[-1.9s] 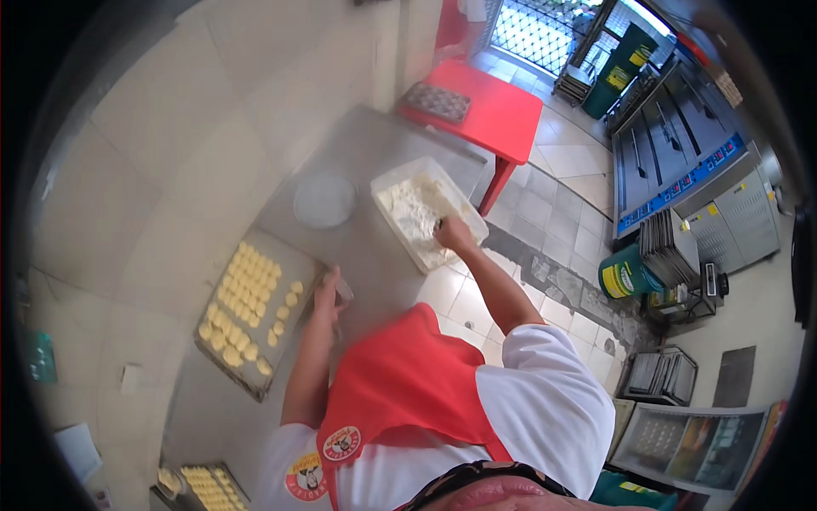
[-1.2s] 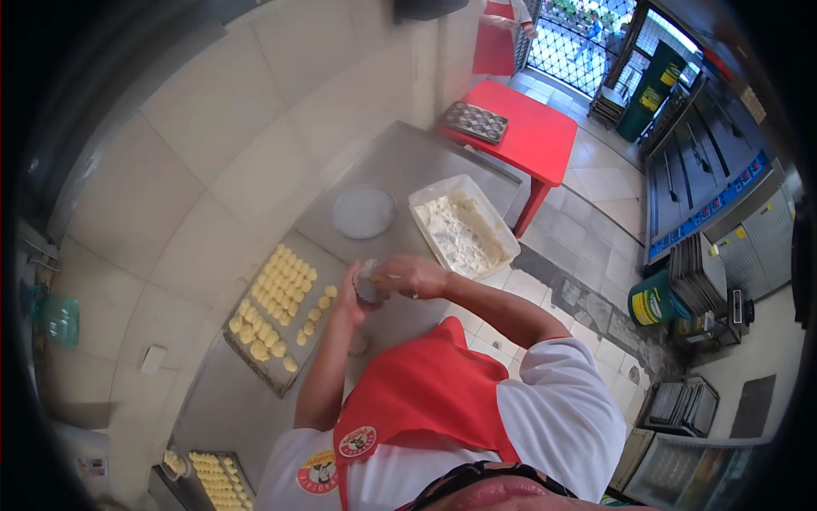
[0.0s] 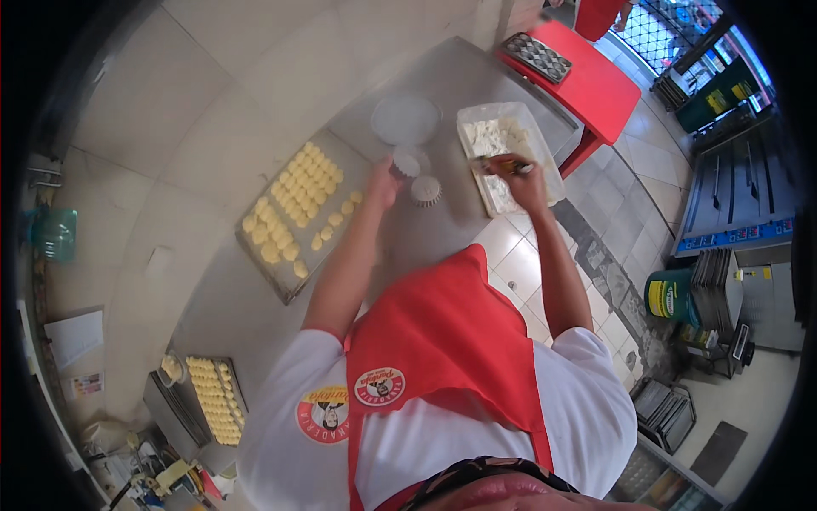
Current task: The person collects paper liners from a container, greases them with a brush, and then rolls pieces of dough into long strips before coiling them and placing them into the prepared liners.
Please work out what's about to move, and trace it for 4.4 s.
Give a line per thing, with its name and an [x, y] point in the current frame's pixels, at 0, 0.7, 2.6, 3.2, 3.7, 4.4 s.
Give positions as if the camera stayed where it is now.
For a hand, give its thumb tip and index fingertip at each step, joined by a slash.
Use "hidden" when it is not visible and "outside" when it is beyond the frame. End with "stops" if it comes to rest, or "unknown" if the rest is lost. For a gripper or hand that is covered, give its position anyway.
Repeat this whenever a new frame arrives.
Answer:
yellow-handled pastry brush: [503, 166] [545, 166] [528, 198] [519, 200] stops
small fluted baking cup: hidden [384, 238] [420, 219] [432, 190] [427, 192] [423, 191]
left hand: [391, 152]/[403, 153] [393, 253]/[381, 218] [397, 204]/[410, 204] [440, 210]/[422, 180] [429, 212]/[414, 178] [427, 213]/[409, 179]
right hand: [497, 169]/[498, 164] [534, 165]/[536, 165] [525, 200]/[521, 190] [547, 214]/[562, 203] [541, 224]/[556, 218] [542, 218]/[551, 217]

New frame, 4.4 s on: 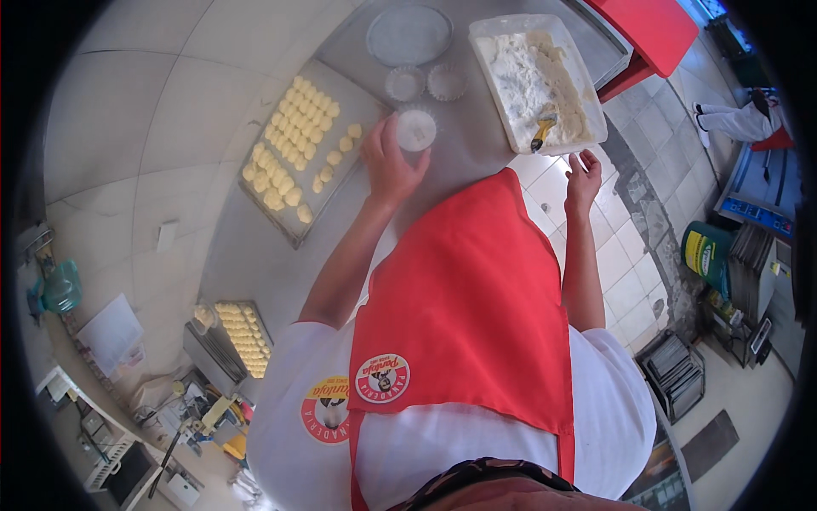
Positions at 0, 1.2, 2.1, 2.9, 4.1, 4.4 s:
white plastic tub of grease: [537, 83] [620, 206] [443, 341] [359, 307] hidden hidden
yellow-handled pastry brush: [543, 132] [610, 249] [469, 350] hidden hidden hidden
small fluted baking cup: [447, 82] [447, 82] [447, 82] [447, 82] [447, 82] [495, 88]
small fluted baking cup: [415, 129] [542, 63] stops
left hand: [425, 152]/[396, 117] [421, 248]/[408, 235] [565, 394]/[569, 391] [583, 379]/[588, 373] [418, 343]/[418, 332] [429, 300]/[429, 292]
right hand: [571, 154]/[582, 151] [622, 258]/[623, 252] [474, 333]/[474, 331] [379, 327]/[381, 315] [475, 249]/[469, 237] [488, 113]/[488, 94]

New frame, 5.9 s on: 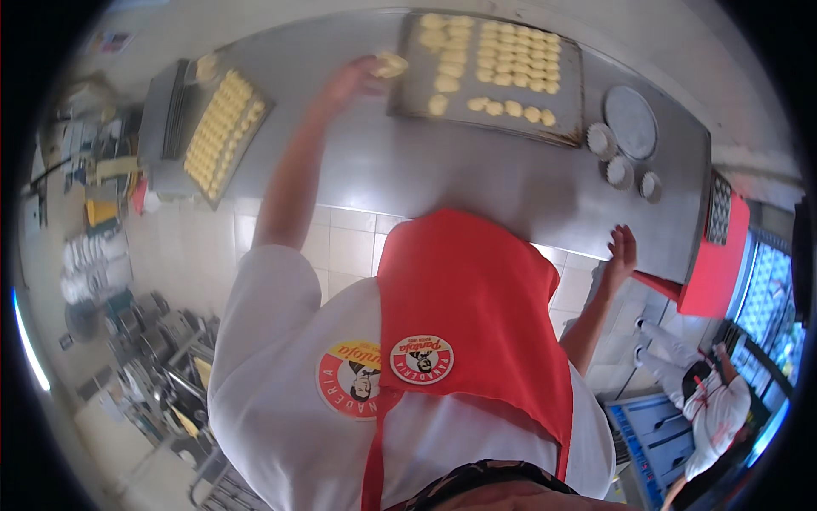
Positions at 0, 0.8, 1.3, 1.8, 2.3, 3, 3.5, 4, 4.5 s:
piece of yellow dough: [389, 65] [333, 130] [332, 122] [349, 154] [333, 150] [309, 132] [325, 159] [315, 124] [344, 143]
left hand: [381, 63]/[378, 61] [296, 175]/[284, 174] [295, 174]/[287, 171] [338, 169]/[329, 155] [323, 137]/[295, 131] [284, 120]/[262, 114] [297, 187]/[289, 175] [283, 172]/[293, 178] [358, 147]/[371, 142]
right hand: [620, 235]/[623, 226] [302, 125]/[304, 92] [306, 119]/[305, 87] [366, 154]/[350, 134] [328, 131]/[336, 102] [320, 91]/[325, 61] [370, 149]/[368, 127] [367, 72]/[369, 70] [332, 144]/[332, 135]

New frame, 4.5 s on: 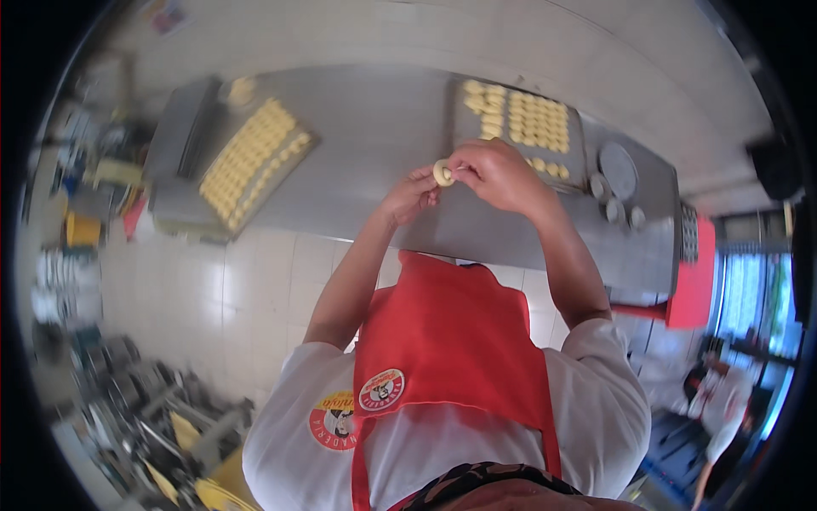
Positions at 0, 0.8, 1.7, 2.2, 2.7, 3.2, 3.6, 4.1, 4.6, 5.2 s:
piece of yellow dough: [443, 172] [582, 205] [619, 223] stops
piece of yellow dough: hidden hidden [465, 110] [445, 178] [382, 179] [384, 202] [366, 183] [361, 210] [353, 156] [354, 168]
left hand: [441, 182]/[450, 180] [586, 199]/[578, 198] [465, 115]/[456, 100] [444, 178]/[441, 179] [311, 229]/[309, 224] [306, 208]/[307, 210] [311, 206]/[306, 205] [347, 217]/[346, 205] [348, 135]/[337, 113] [326, 150]/[309, 130]
right hand: [459, 165]/[458, 158] [595, 202]/[590, 199] [611, 230]/[608, 228] [486, 240]/[499, 224] [342, 174]/[355, 140] [355, 223]/[368, 187] [330, 187]/[347, 156] [378, 214]/[376, 207] [353, 142]/[374, 114] [361, 147]/[373, 120]

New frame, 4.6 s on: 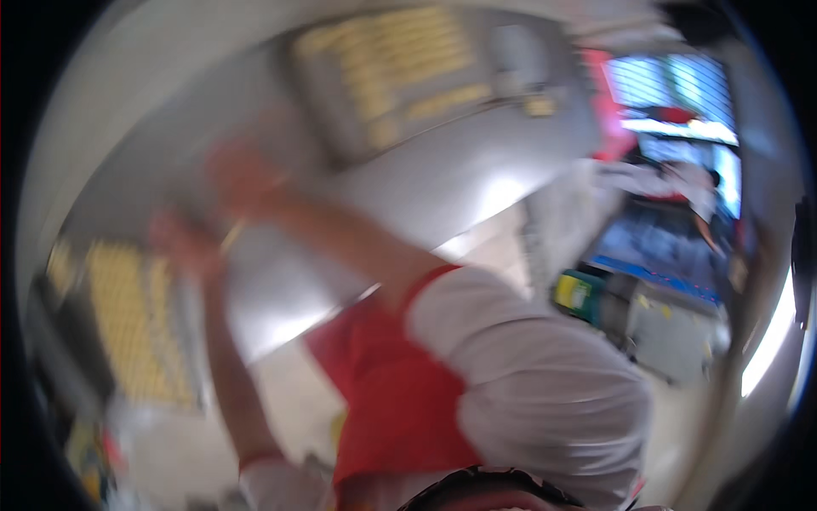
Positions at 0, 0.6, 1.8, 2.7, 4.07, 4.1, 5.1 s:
piece of yellow dough: [232, 235] [242, 241] [265, 271] [281, 265] [568, 91] [558, 95] [555, 87]
left hand: [208, 219]/[176, 207] [198, 248]/[164, 247] [239, 325]/[229, 323] [298, 261]/[300, 245] [492, 134]/[468, 126] [492, 134]/[468, 127] [380, 204]/[381, 207]
right hand: [218, 218]/[214, 166] [230, 216]/[218, 174] [308, 233]/[300, 225] [324, 344]/[313, 333] [586, 98]/[580, 96] [580, 98]/[577, 96] [721, 350]/[765, 323]

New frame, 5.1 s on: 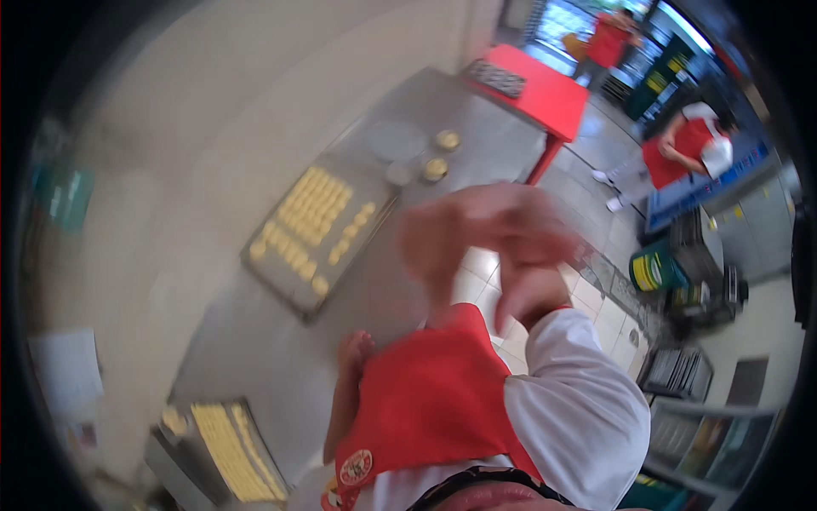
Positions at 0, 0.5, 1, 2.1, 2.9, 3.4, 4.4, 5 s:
piece of yellow dough: [258, 250] [258, 250] [250, 273] hidden [301, 387] [282, 384] [273, 369] [272, 381]
left hand: [361, 325]/[366, 326] [278, 289]/[271, 288] [254, 283]/[245, 271] [299, 404]/[288, 399] [288, 410]/[281, 405] [279, 404]/[273, 402] [265, 374]/[245, 363] [265, 391]/[245, 382]
right hand: [495, 332]/[456, 239] [401, 327]/[398, 312] [371, 308]/[366, 299] [340, 395]/[322, 387] [316, 412]/[300, 388] [288, 403]/[275, 381] [262, 373]/[252, 347] [261, 370]/[250, 348]

